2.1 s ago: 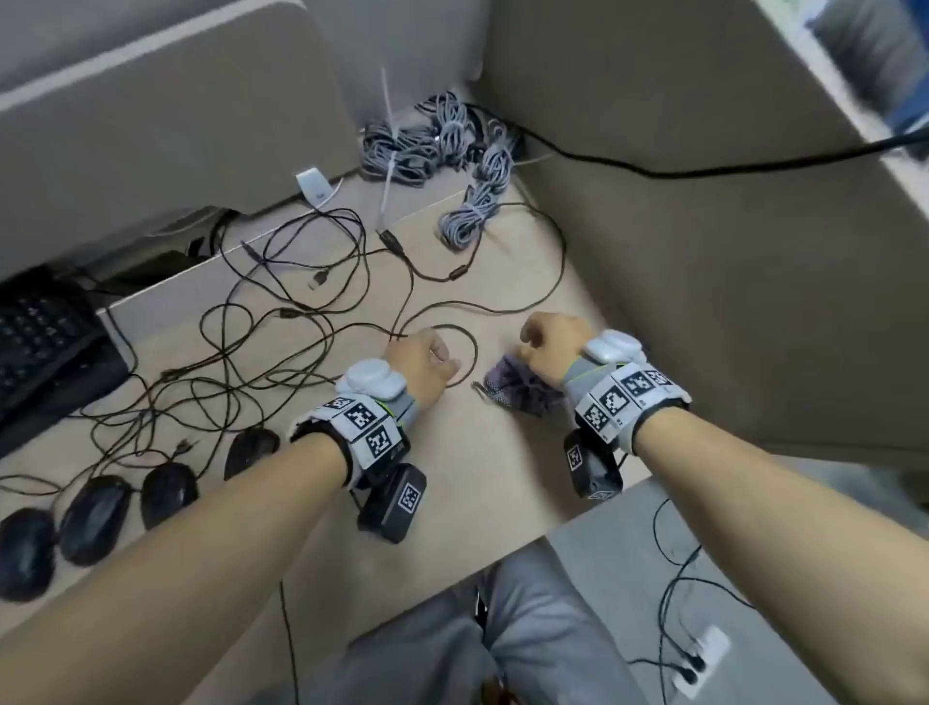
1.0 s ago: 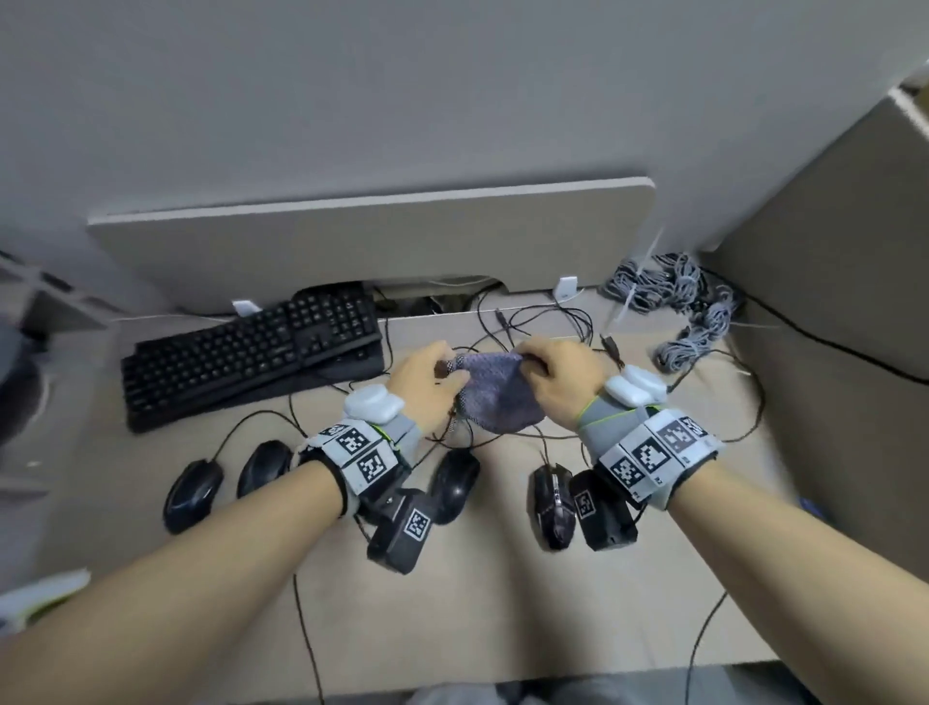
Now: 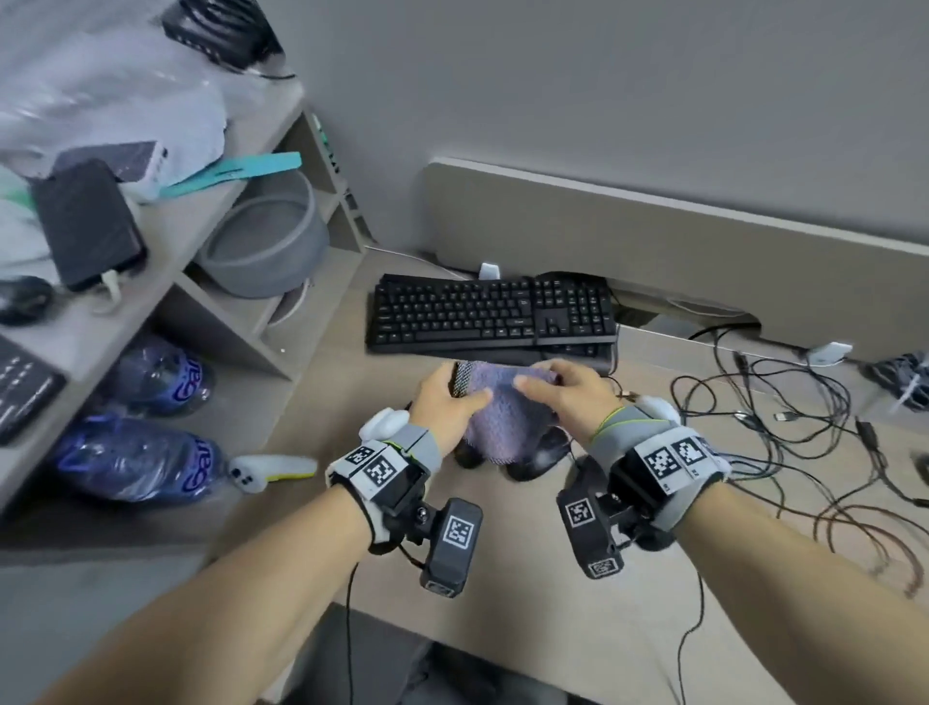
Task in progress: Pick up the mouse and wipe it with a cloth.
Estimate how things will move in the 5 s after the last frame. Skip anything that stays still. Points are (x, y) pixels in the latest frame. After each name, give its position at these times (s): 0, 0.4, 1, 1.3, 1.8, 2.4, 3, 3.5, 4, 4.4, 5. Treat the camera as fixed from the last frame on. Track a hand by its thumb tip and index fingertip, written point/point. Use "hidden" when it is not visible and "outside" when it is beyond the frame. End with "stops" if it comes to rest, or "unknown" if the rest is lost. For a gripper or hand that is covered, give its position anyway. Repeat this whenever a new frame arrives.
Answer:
purple cloth: (504, 411) (462, 412) (488, 408) (469, 379) (410, 279) (379, 265) (454, 257) (386, 254) (437, 261) (420, 263) (464, 247)
black wired mouse: (418, 427) (418, 427) (416, 422) (404, 396) (377, 313) (380, 290) (413, 278) (388, 287) (400, 277) (395, 274) (410, 252)
left hand: (487, 391)/(480, 375) (405, 407)/(394, 398) (423, 452)/(392, 427) (406, 424)/(386, 398) (372, 349)/(361, 296) (408, 294)/(390, 269) (420, 315)/(404, 253) (419, 294)/(404, 267) (419, 309)/(395, 252) (421, 301)/(399, 256) (426, 285)/(397, 234)
right hand: (511, 385)/(526, 388) (467, 410)/(479, 402) (492, 404)/(503, 397) (475, 377)/(487, 369) (409, 269)/(412, 264) (377, 275)/(370, 252) (466, 243)/(453, 236) (394, 262)/(390, 261) (441, 263)/(435, 250) (429, 265)/(420, 257) (473, 243)/(469, 234)

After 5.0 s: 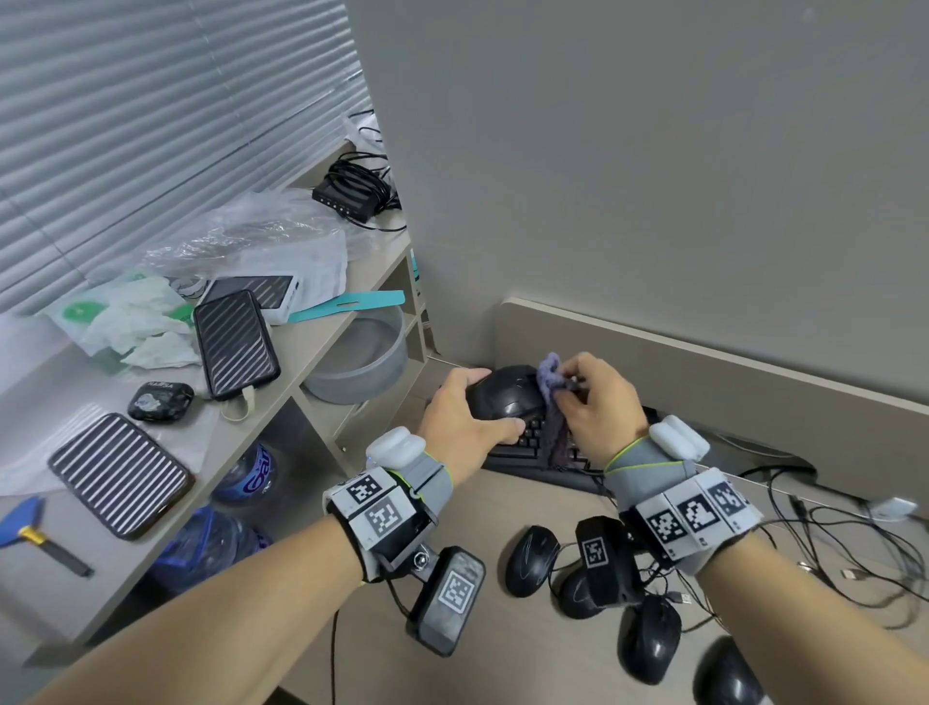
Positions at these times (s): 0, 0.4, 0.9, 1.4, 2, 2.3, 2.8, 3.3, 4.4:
purple cloth: (553, 395) (541, 389) (532, 392) (522, 387) (540, 392) (526, 387) (508, 389) (521, 391) (541, 408)
black wired mouse: (505, 395) (499, 389) (498, 388) (490, 394) (500, 403) (498, 402) (488, 412) (494, 415) (504, 416)
left hand: (520, 428)/(496, 380) (518, 423)/(492, 374) (528, 416)/(503, 369) (519, 412)/(509, 371) (517, 427)/(507, 369) (525, 431)/(515, 382) (510, 435)/(500, 406) (514, 446)/(506, 414) (511, 447)/(510, 409)
right hand: (561, 393)/(558, 385) (549, 392)/(547, 384) (541, 396)/(537, 387) (533, 388)/(525, 381) (544, 392)/(540, 383) (534, 384)/(520, 374) (523, 399)/(506, 396) (538, 406)/(519, 404) (542, 394)/(533, 386)

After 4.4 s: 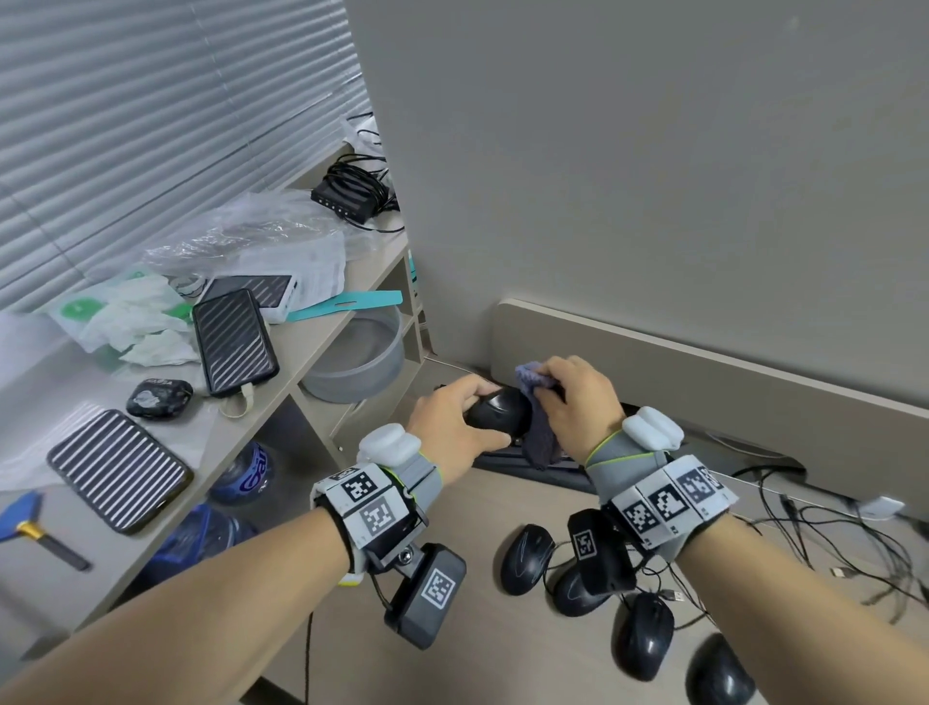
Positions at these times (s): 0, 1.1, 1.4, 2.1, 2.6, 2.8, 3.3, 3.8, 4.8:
purple cloth: (537, 406) (509, 373) (507, 387) (518, 377) (510, 393) (507, 406) (544, 409) (539, 384) (534, 375)
black wired mouse: (501, 413) (490, 410) (488, 412) (494, 396) (495, 384) (501, 381) (502, 389) (509, 399) (502, 399)
left hand: (508, 444)/(506, 406) (479, 372)/(490, 382) (493, 382)/(514, 386) (489, 378)/(507, 371) (494, 366)/(508, 382) (495, 370)/(507, 382) (489, 374)/(500, 384) (498, 387)/(511, 385) (483, 379)/(511, 371)
right hand: (539, 392)/(529, 385) (532, 387)/(502, 368) (517, 397)/(494, 368) (515, 393)/(523, 382) (518, 410)/(525, 395) (515, 409)/(506, 391) (549, 409)/(542, 398) (546, 385)/(542, 369) (535, 371)/(532, 359)

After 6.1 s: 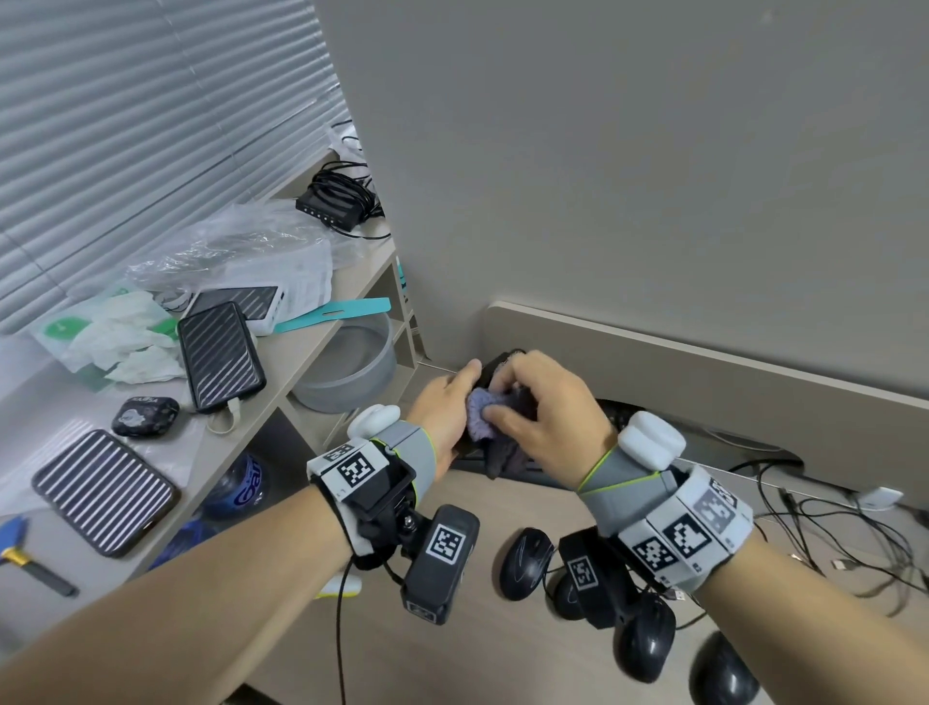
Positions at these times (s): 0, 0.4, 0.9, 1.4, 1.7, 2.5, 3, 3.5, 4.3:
purple cloth: (491, 420) (513, 408) (497, 435) (493, 435) (508, 444) (559, 481) (606, 455) (570, 465) (575, 459)
black wired mouse: (493, 384) (487, 392) (486, 376) (479, 378) (488, 390) (540, 446) (563, 454) (542, 444) (542, 449)
left hand: (482, 361)/(492, 389) (477, 344)/(485, 372) (473, 333)/(476, 361) (466, 334)/(470, 360) (479, 346)/(485, 371) (543, 404)/(564, 438) (561, 406)/(587, 438) (556, 395)/(587, 423) (548, 399)/(574, 431)
right hand: (493, 411)/(500, 398) (505, 390)/(522, 389) (482, 416)/(511, 392) (482, 415)/(505, 391) (501, 423)/(507, 409) (558, 476)/(559, 461) (606, 443)/(608, 434) (574, 469)/(569, 454) (576, 444)/(572, 432)

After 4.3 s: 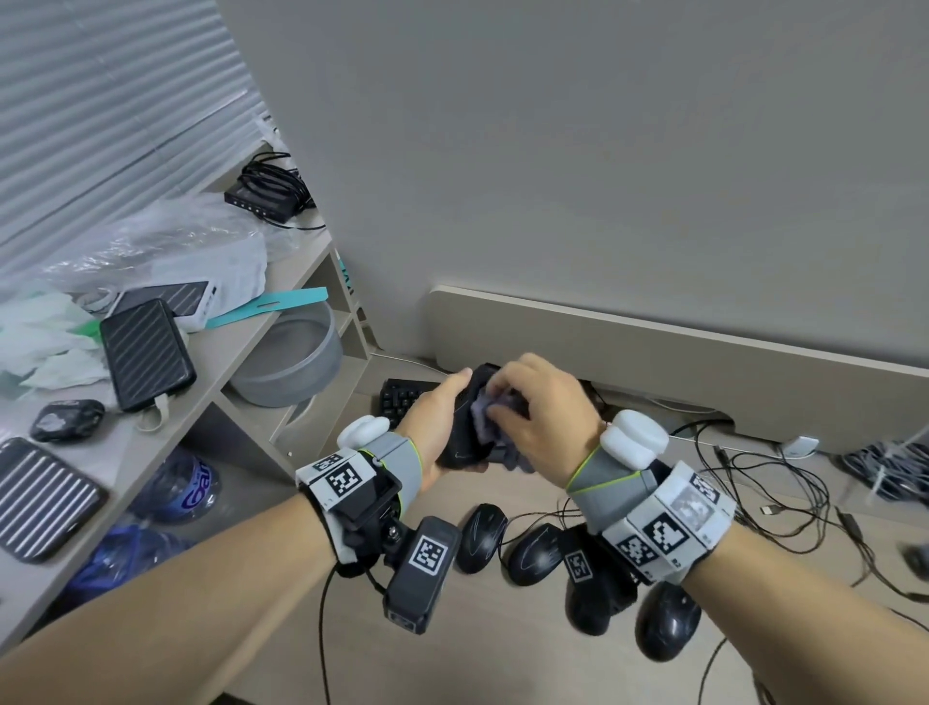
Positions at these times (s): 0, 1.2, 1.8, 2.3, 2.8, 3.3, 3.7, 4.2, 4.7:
purple cloth: (495, 423) (477, 436) (505, 411) (493, 423) (485, 385) (476, 417) (480, 410) (504, 410) (480, 413)
black wired mouse: (469, 419) (475, 376) (470, 385) (469, 394) (474, 414) (465, 387) (464, 389) (472, 398) (473, 391)
left hand: (472, 371)/(498, 399) (459, 344)/(485, 374) (455, 339)/(478, 364) (467, 349)/(497, 373) (472, 359)/(500, 382) (466, 348)/(492, 371) (467, 347)/(491, 372) (469, 353)/(488, 381) (473, 354)/(493, 388)
right hand: (496, 410)/(491, 398) (478, 426)/(479, 420) (509, 407)/(508, 402) (494, 410)/(490, 403) (496, 373)/(492, 366) (479, 405)/(481, 399) (485, 403)/(487, 395) (507, 400)/(507, 393) (486, 407)/(483, 401)

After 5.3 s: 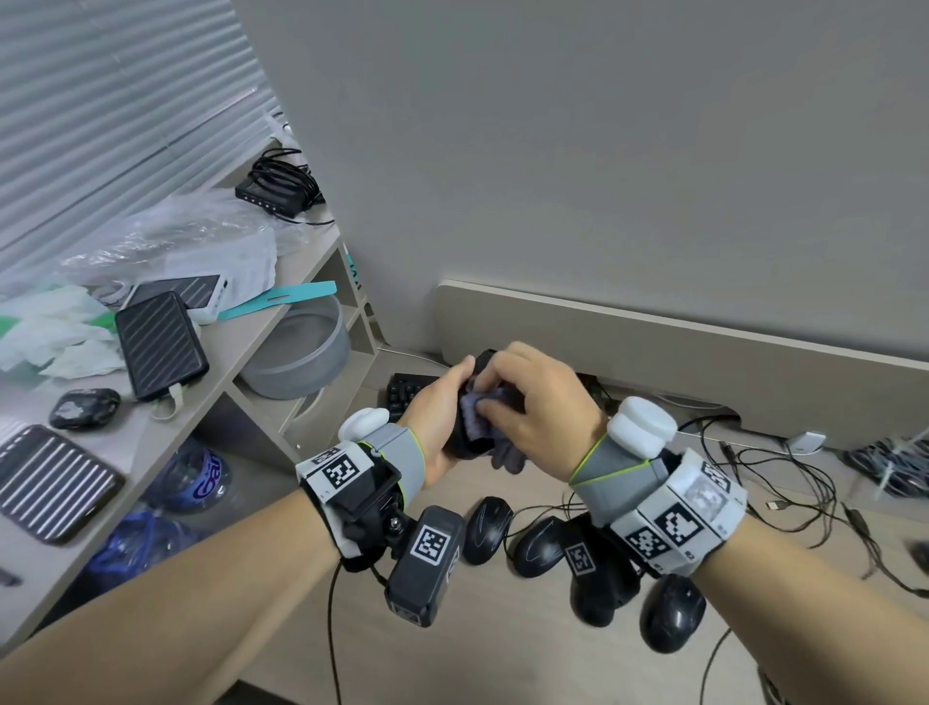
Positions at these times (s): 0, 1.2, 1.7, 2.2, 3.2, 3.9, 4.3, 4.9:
purple cloth: (486, 420) (504, 468) (509, 435) (521, 412) (484, 399) (496, 409) (515, 392) (529, 402)
black wired mouse: (467, 407) (465, 446) (469, 449) (479, 444) (502, 444) (537, 435) (544, 435) (561, 426)
left hand: (475, 358)/(504, 386) (455, 400)/(477, 428) (463, 404)/(483, 431) (467, 403)/(498, 436) (492, 403)/(492, 416) (512, 396)/(505, 386) (528, 381)/(525, 380) (535, 400)/(534, 393)
right hand: (488, 403)/(486, 393) (505, 465)/(506, 454) (503, 434)/(510, 431) (506, 416)/(505, 403) (515, 421)/(504, 396) (522, 431)/(517, 385) (533, 414)/(523, 395) (566, 392)/(533, 389)

